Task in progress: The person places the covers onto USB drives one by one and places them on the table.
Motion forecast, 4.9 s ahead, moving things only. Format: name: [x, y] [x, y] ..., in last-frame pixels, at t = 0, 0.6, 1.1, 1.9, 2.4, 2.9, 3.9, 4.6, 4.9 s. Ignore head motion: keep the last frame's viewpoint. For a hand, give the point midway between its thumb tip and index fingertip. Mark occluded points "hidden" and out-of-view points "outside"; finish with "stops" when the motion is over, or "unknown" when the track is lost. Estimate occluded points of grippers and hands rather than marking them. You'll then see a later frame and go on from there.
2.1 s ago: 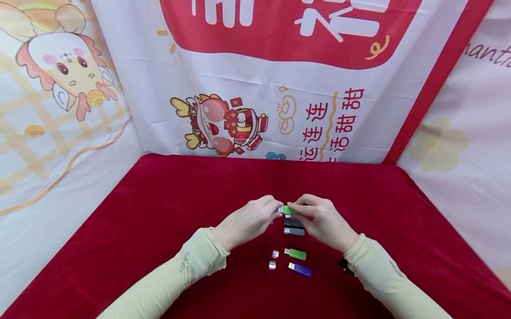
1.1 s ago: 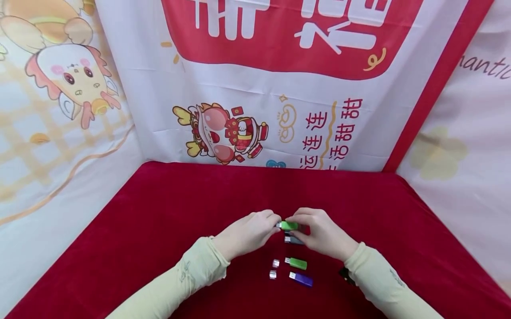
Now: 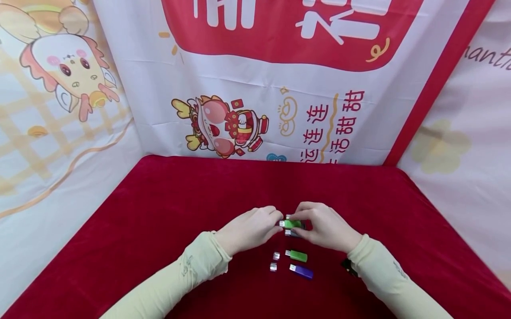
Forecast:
green USB drive: [291, 224] [293, 232] [297, 236] [297, 240] stops
green USB drive: [297, 255] [297, 255] [297, 255] [297, 255] [297, 255] [297, 255] [298, 253] [306, 227] [308, 225]
left hand: [277, 225] [271, 223] [270, 226] [270, 227] [269, 231] [268, 233] [267, 234] [269, 241] [273, 247]
right hand: [287, 228] [290, 236] [292, 240] [293, 241] [297, 243] [294, 255] [296, 255] [300, 233] [302, 231]

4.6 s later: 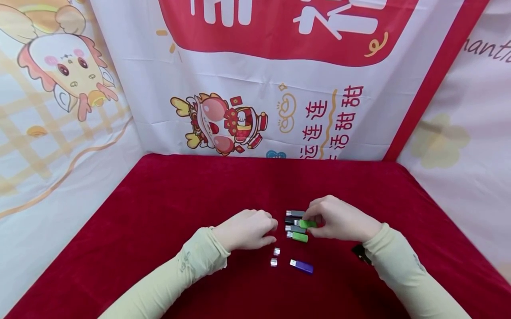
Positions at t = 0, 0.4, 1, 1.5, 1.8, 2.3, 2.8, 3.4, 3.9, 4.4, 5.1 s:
clear USB cap: [276, 252] [276, 252] [277, 251] [278, 251] [278, 250] [279, 249] [275, 220] [279, 218] [281, 221] [281, 222] [284, 226]
left hand: [269, 238] [273, 244] [273, 250] [271, 252] [271, 252] [271, 249] [269, 223] [273, 221] [276, 225] stops

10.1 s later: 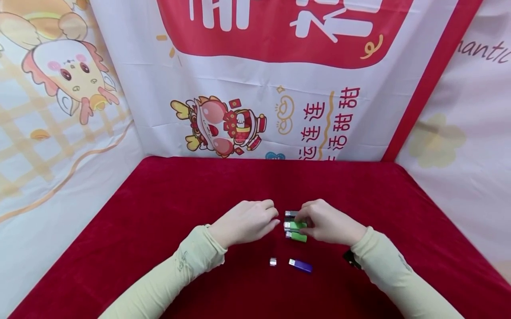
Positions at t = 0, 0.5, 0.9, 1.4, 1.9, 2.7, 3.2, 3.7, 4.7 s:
green USB drive: [296, 226] [293, 232] [294, 237] [295, 241] stops
clear USB cap: [287, 225] [285, 232] [286, 237] [286, 241] stops
left hand: [272, 222] [270, 222] [269, 223] [269, 226] [268, 229] [266, 231] stops
right hand: [292, 229] [291, 235] [291, 242] [292, 245] [292, 246] [299, 250] [298, 259] [299, 269] [299, 267]

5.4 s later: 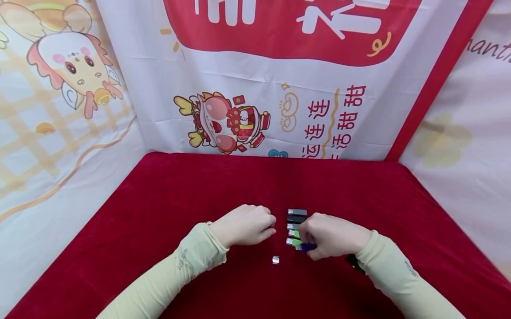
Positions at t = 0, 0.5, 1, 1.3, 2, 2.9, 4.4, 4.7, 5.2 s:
purple USB drive: [307, 247] [314, 235] [315, 234] [314, 235] [313, 237] [309, 231] [301, 230] stops
clear USB cap: [275, 260] [275, 260] [275, 260] hidden hidden [279, 224] [285, 227] stops
left hand: [268, 231] [266, 245] [268, 258] [268, 260] [267, 258] [274, 227] [278, 228] stops
right hand: [304, 249] [310, 238] [311, 237] [311, 238] [311, 239] [304, 236] [296, 234] stops

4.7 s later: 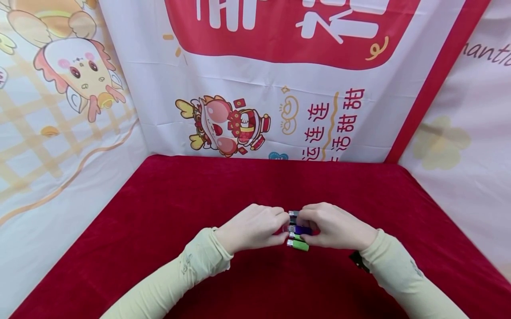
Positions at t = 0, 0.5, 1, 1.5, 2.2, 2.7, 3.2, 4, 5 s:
purple USB drive: [302, 230] [301, 229] [300, 229] [299, 225] [298, 218] [298, 218] [298, 218] [298, 222] [298, 236]
clear USB cap: [287, 228] [290, 228] [290, 228] [288, 224] [288, 217] [288, 217] [288, 217] [288, 221] [288, 236]
left hand: [281, 229] [280, 228] [279, 228] [282, 224] [280, 219] [282, 218] [281, 219] [280, 224] [269, 219]
right hand: [297, 234] [296, 233] [295, 232] [293, 230] [294, 224] [295, 223] [294, 222] [292, 226] [294, 240]

